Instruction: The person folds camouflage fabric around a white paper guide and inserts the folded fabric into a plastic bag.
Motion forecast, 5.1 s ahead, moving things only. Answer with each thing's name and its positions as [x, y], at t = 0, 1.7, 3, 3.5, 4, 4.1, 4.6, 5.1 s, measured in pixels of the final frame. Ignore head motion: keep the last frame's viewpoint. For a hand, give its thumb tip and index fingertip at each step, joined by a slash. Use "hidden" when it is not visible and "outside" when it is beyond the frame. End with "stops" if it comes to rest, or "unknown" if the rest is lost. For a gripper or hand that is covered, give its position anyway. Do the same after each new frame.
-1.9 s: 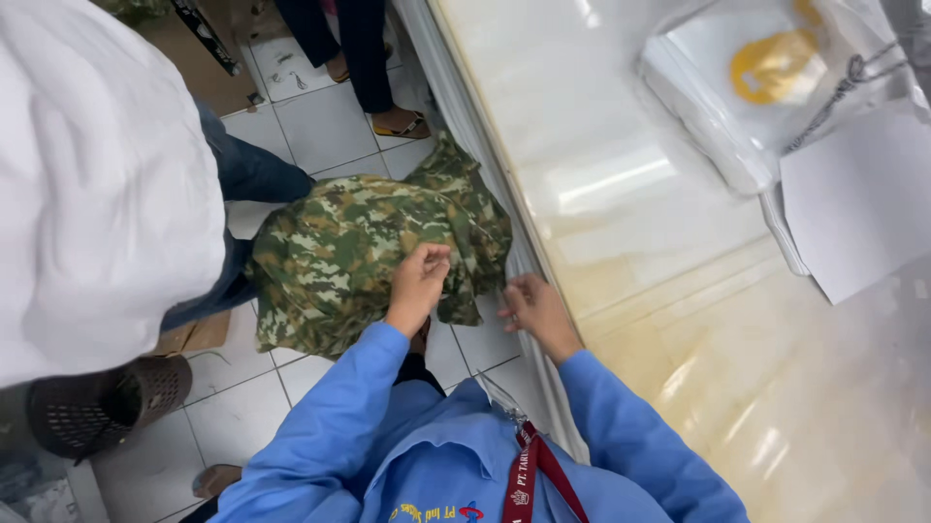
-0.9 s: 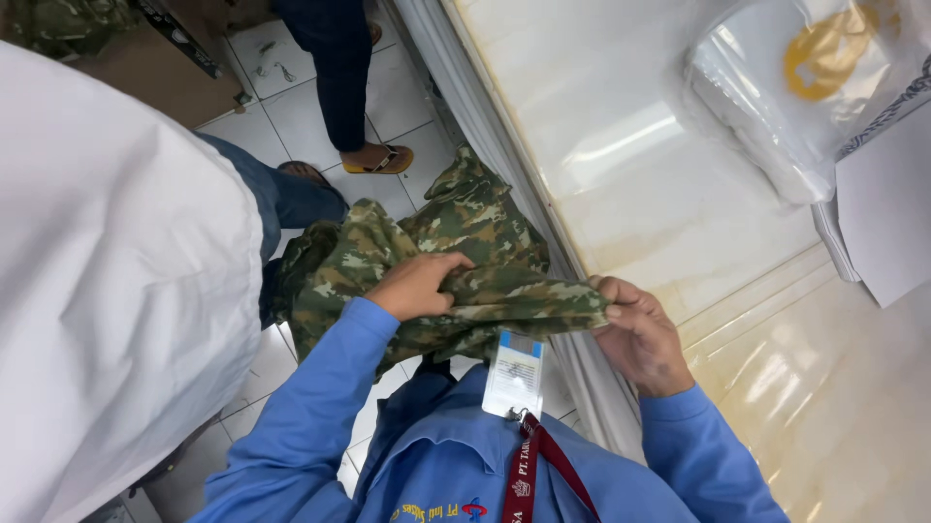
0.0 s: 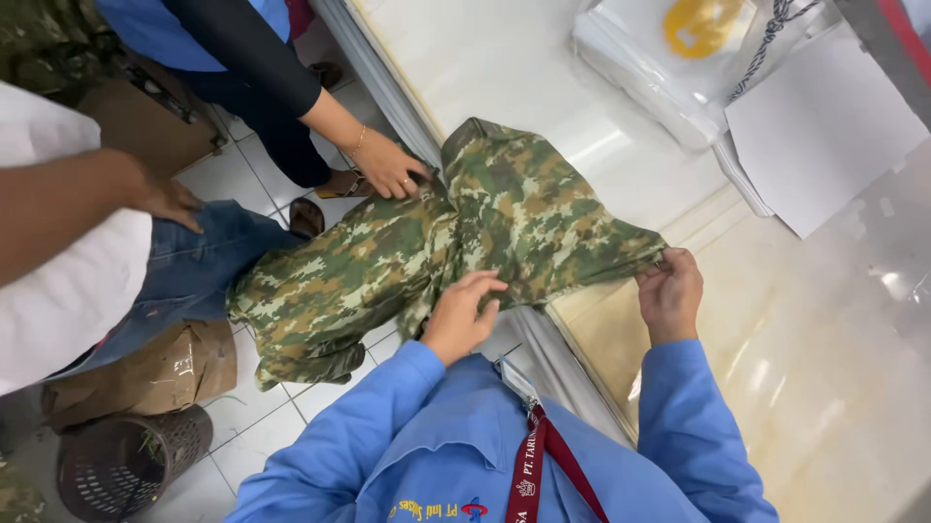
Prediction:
camouflage shirt: [531, 218] [552, 138] [922, 423] outside outside [892, 367] [767, 349] [722, 330]
left hand: [493, 306]/[505, 290] [434, 221]/[448, 223] [617, 180]/[654, 178] unknown
right hand: [667, 254]/[667, 261] [665, 92]/[654, 106] outside unknown

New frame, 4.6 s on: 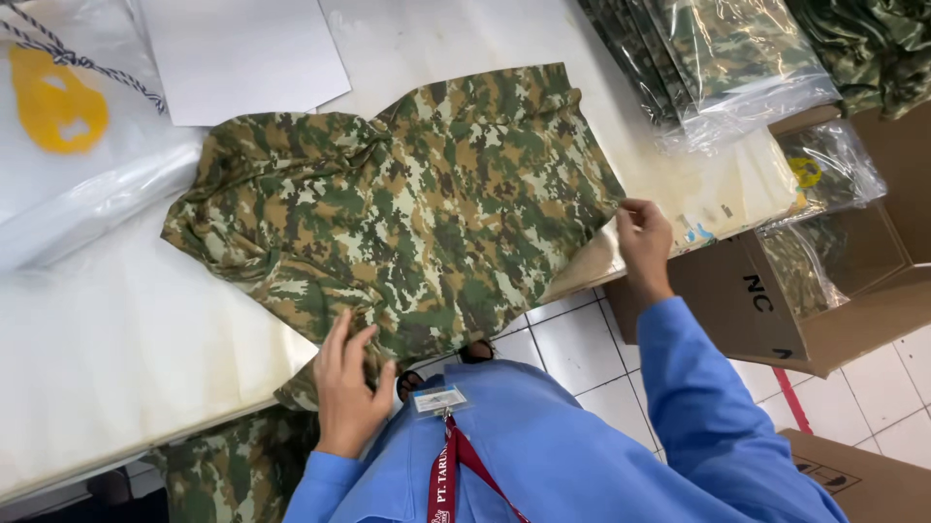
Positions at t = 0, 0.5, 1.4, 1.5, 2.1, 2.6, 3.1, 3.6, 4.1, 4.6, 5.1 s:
camouflage shirt: [407, 218] [382, 246] [354, 279] [351, 283] [442, 219] [427, 130] [402, 193] [388, 181] [306, 194] stops
left hand: [390, 363]/[375, 330] [335, 377]/[340, 360] [279, 476]/[255, 473] [263, 490]/[225, 514] [323, 235]/[283, 205] [305, 153]/[229, 144] [300, 150]/[237, 140] [273, 239]/[210, 226] [265, 238]/[201, 230] stops
right hand: [620, 210]/[620, 204] [613, 164]/[621, 168] [647, 144]/[652, 153] [657, 149]/[667, 147] [644, 198]/[686, 187] [518, 81]/[530, 49] [515, 74]/[535, 44] [493, 116]/[499, 76] [231, 103]/[226, 69] [219, 137]/[219, 75] [220, 123]/[194, 74]

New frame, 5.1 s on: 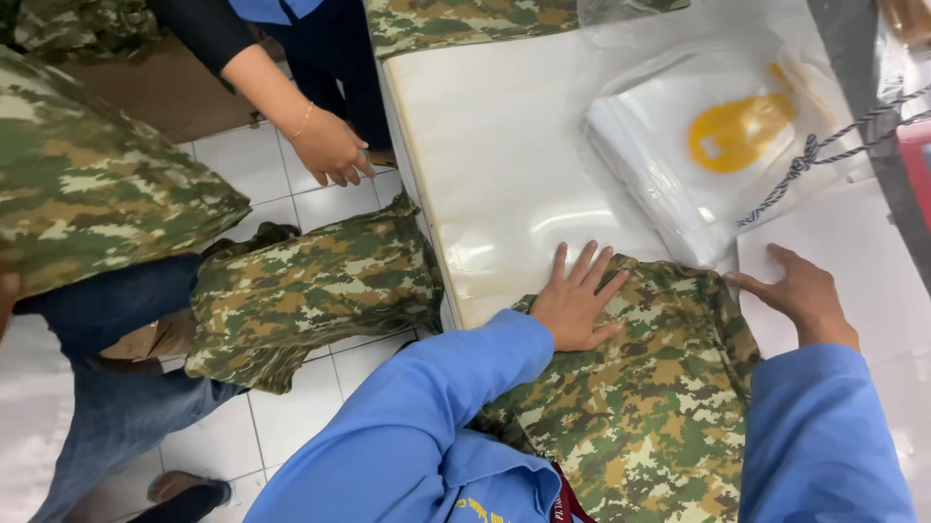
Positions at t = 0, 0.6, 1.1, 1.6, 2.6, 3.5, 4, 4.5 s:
white paper guide sheet: hidden hidden hidden hidden [848, 322] [865, 303] outside outside
stack of white paper sheets: [836, 283] [836, 283] [836, 283] [837, 301] [862, 310] [824, 274] [820, 258] [817, 262]
left hand: [623, 329]/[628, 271] [632, 324]/[639, 263] [637, 329]/[641, 268] [636, 337]/[641, 274] [757, 296]/[777, 321] [728, 285]/[744, 288] [761, 200]/[771, 211] outside/[876, 465]
right hand: [729, 277]/[772, 247] [720, 263]/[772, 244] [737, 264]/[765, 250] [859, 305]/[849, 300] [748, 358]/[777, 339] [728, 363]/[797, 321] outside outside

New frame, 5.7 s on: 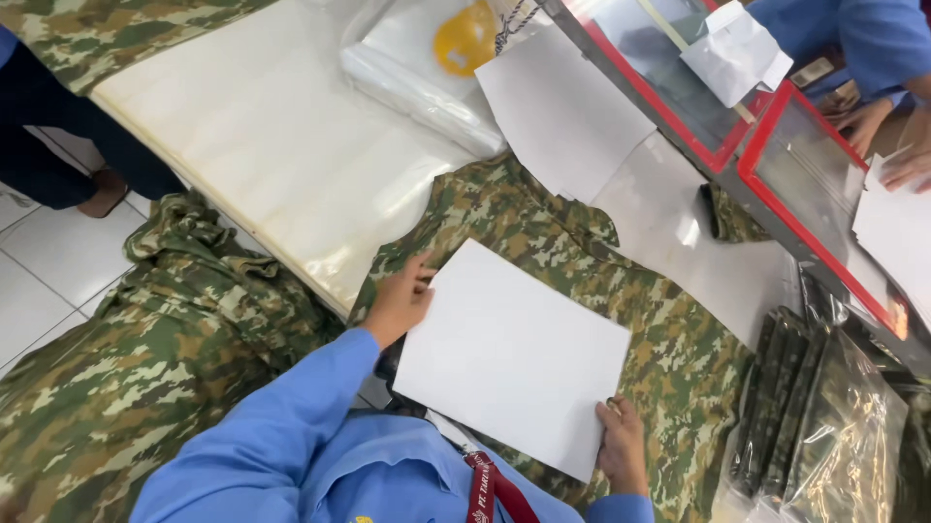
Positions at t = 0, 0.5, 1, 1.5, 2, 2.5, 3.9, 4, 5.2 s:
camouflage shirt: [611, 327] [611, 327] [611, 327] [611, 327] [611, 327] [611, 327] [728, 361] [728, 359] [703, 402]
white paper guide sheet: [512, 357] [503, 365] [508, 336] [485, 301] [484, 299] [475, 297] [441, 318] stops
left hand: [434, 297]/[431, 254] [471, 230]/[475, 201] [357, 209]/[352, 165] [332, 312]/[314, 268] [369, 304]/[376, 272] [464, 271]/[456, 238] [476, 273]/[497, 252] [469, 269]/[485, 265] [448, 282]/[469, 276]
right hand: [604, 405]/[611, 401] [590, 415]/[600, 412] [581, 407]/[591, 406] [557, 368]/[568, 367] [556, 363]/[567, 362] [556, 363]/[563, 363] [487, 331]/[472, 305] [535, 326]/[517, 305] [706, 403]/[733, 393]

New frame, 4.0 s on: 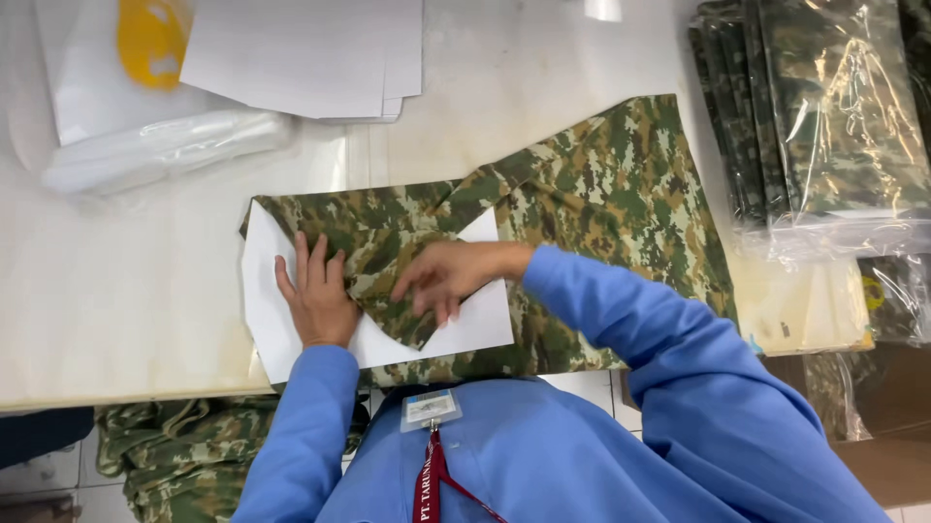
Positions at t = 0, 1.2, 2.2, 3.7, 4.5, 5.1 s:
camouflage shirt: [531, 240] [537, 264] [494, 309] [480, 281] [408, 280] [391, 273]
white paper guide sheet: [375, 298] [375, 298] [375, 298] [375, 298] [375, 298] [271, 259]
left hand: [333, 272]/[341, 256] [327, 298]/[338, 278] [335, 298]/[324, 291] [378, 313]/[373, 292] [296, 296]/[266, 248] [280, 291]/[248, 274]
right hand: [415, 284]/[392, 273] [654, 186]/[675, 154] [459, 355]/[449, 345] [721, 241]/[726, 237] [376, 204]/[375, 193] [306, 282]/[304, 274]

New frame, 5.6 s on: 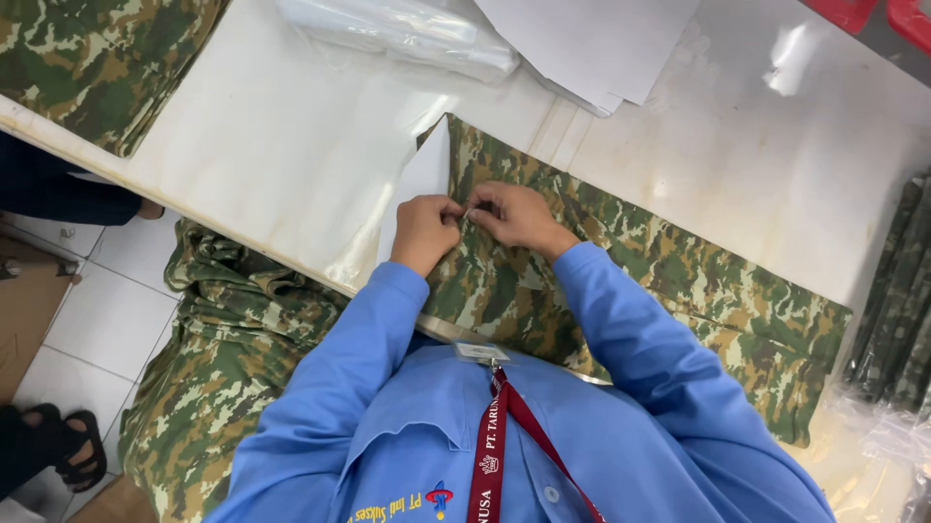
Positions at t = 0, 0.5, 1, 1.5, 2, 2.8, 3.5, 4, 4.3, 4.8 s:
camouflage shirt: [611, 276] [632, 293] [639, 261] [596, 266] [583, 286] [583, 283] [580, 283] [609, 293] [638, 300] [651, 304]
white paper guide sheet: [422, 174] [417, 174] [420, 177] [420, 178] [421, 184] [420, 185] [421, 186] [430, 200] [466, 187] [490, 240]
small clear plastic clip: [465, 214] [465, 209] [461, 211] [456, 214] [451, 217] [445, 219] [451, 215] [478, 224] [496, 230] [496, 230]
left hand: [450, 219]/[458, 213] [455, 221]/[456, 212] [461, 214]/[437, 164] [449, 223]/[411, 170] [447, 229]/[401, 171] [445, 230]/[398, 169] [443, 229]/[404, 172] [446, 230]/[416, 163] [451, 218]/[413, 169] [604, 256]/[603, 219]
right hand: [469, 215]/[472, 210] [471, 211]/[472, 202] [669, 103]/[662, 91] [651, 131]/[656, 126] [461, 211]/[443, 204] [440, 204]/[445, 210] [451, 201]/[441, 213] [470, 212]/[448, 219] [606, 278]/[602, 252] [842, 370]/[855, 356]

